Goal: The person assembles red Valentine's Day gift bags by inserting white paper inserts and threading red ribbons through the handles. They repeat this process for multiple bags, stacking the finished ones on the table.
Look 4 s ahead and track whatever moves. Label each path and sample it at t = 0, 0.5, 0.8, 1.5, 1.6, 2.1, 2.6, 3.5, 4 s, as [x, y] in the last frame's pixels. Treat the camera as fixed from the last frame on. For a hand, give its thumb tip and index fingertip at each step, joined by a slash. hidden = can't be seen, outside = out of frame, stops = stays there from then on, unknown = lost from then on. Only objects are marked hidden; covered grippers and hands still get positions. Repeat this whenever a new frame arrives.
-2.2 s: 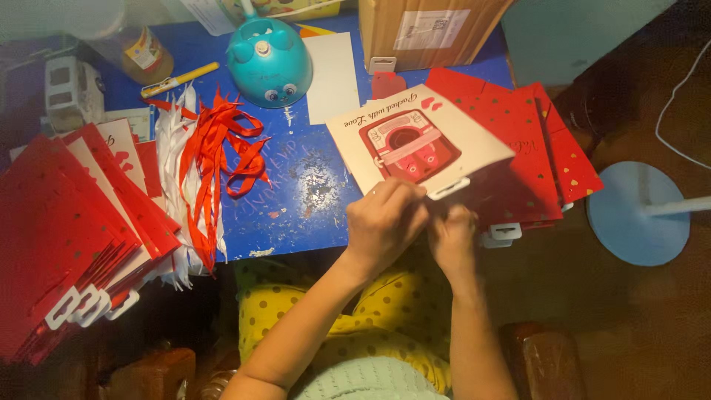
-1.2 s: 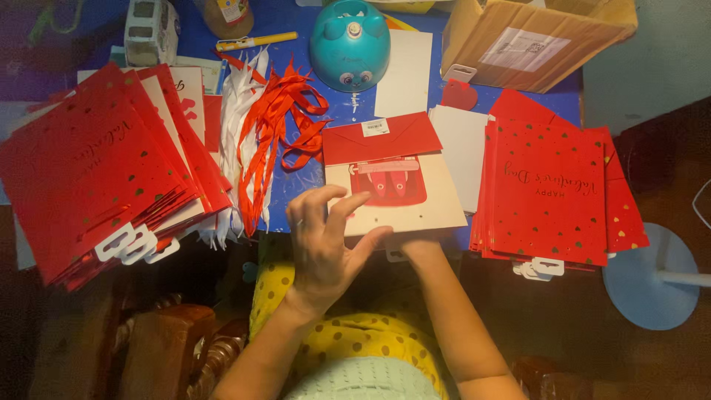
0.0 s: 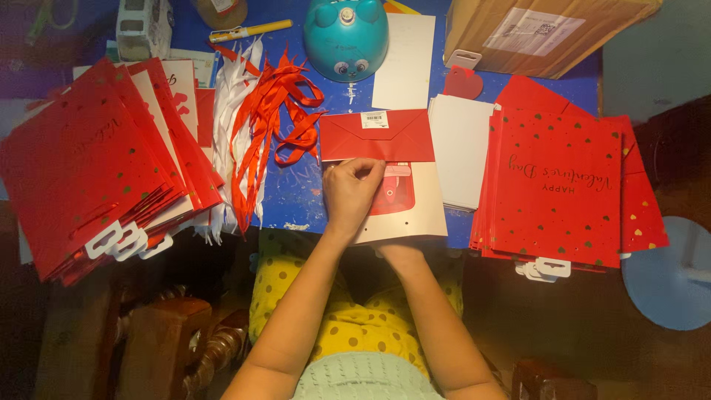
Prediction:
cream "Packed with Love" gift bag: [382, 178] [384, 179] [385, 177] [380, 183] [380, 182] [384, 178] [387, 164] [323, 167] [323, 167]
left hand: [383, 163]/[378, 167] [385, 153]/[378, 165] [379, 149]/[380, 159] outside/[338, 16] outside/[335, 26] [404, 234]/[397, 183] [371, 209]/[386, 182] [428, 246]/[456, 230] [415, 203]/[428, 162]
right hand: [359, 209]/[362, 188] [359, 209]/[361, 185] [356, 211]/[359, 185] [355, 215]/[358, 185] [356, 217]/[359, 186] [360, 218]/[363, 184] [360, 197]/[365, 165] [434, 193]/[439, 168] [430, 191]/[448, 162]

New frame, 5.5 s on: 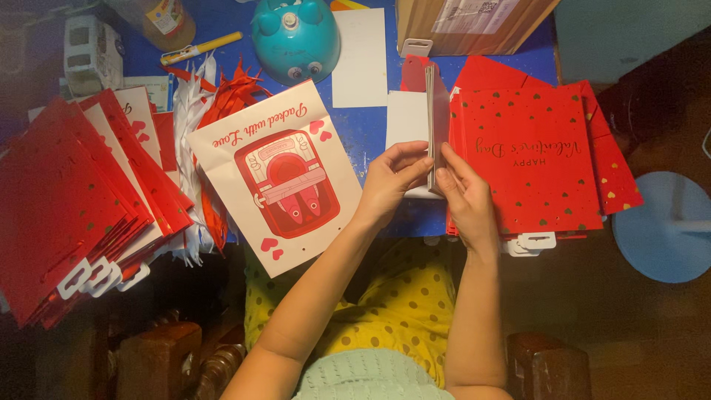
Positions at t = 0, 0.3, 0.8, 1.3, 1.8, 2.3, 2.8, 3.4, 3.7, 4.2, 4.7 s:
cream "Packed with Love" gift bag: [280, 179] [280, 179] [280, 179] [280, 179] [280, 179] [280, 182] [273, 165] [266, 150] [271, 135] [319, 119] [327, 120]
white paper insert with grey back: hidden hidden hidden [418, 128] [453, 133] [447, 127] [508, 138] [396, 217] [379, 161] hidden hidden
stack of white paper inserts: [434, 128] [439, 126] [436, 125] [439, 131] [391, 138] stops
left hand: [427, 159]/[427, 146] [433, 161]/[431, 147] [432, 161]/[430, 147] [422, 156]/[419, 139] [407, 176]/[412, 161] [313, 261]/[311, 209] [313, 252]/[298, 190] [271, 182]/[273, 157] [279, 144]/[277, 128] [301, 161]/[311, 144] [284, 145]/[291, 124]
right hand: [441, 172]/[443, 147] [443, 172]/[447, 146] [444, 170]/[450, 143] [445, 173]/[444, 149] [444, 169]/[456, 147] [443, 165]/[445, 161] [469, 172]/[471, 150] [412, 215]/[409, 195] [431, 166]/[421, 151] [338, 115]/[332, 83] [335, 116]/[320, 90]

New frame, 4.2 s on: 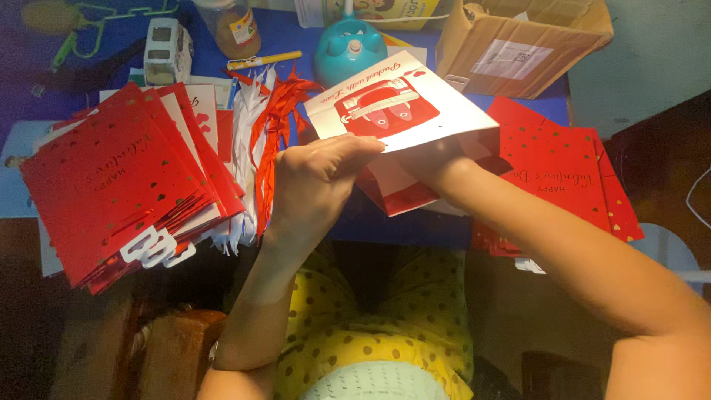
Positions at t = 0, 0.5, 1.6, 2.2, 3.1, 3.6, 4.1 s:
cream "Packed with Love" gift bag: [394, 120] [398, 122] [368, 148] [377, 127] [348, 139] [374, 136] [409, 163]
left hand: [366, 156]/[379, 142] [351, 141]/[361, 124] [317, 130]/[318, 116] [330, 184]/[279, 112] [326, 165]/[308, 137] [333, 170]/[316, 146] [357, 183]/[355, 158]
right hand: [380, 129]/[378, 100] [377, 129]/[365, 106] [393, 189]/[378, 158] [386, 184]/[437, 148] [390, 178]/[392, 172] [424, 175]/[426, 171] [446, 185]/[454, 158]

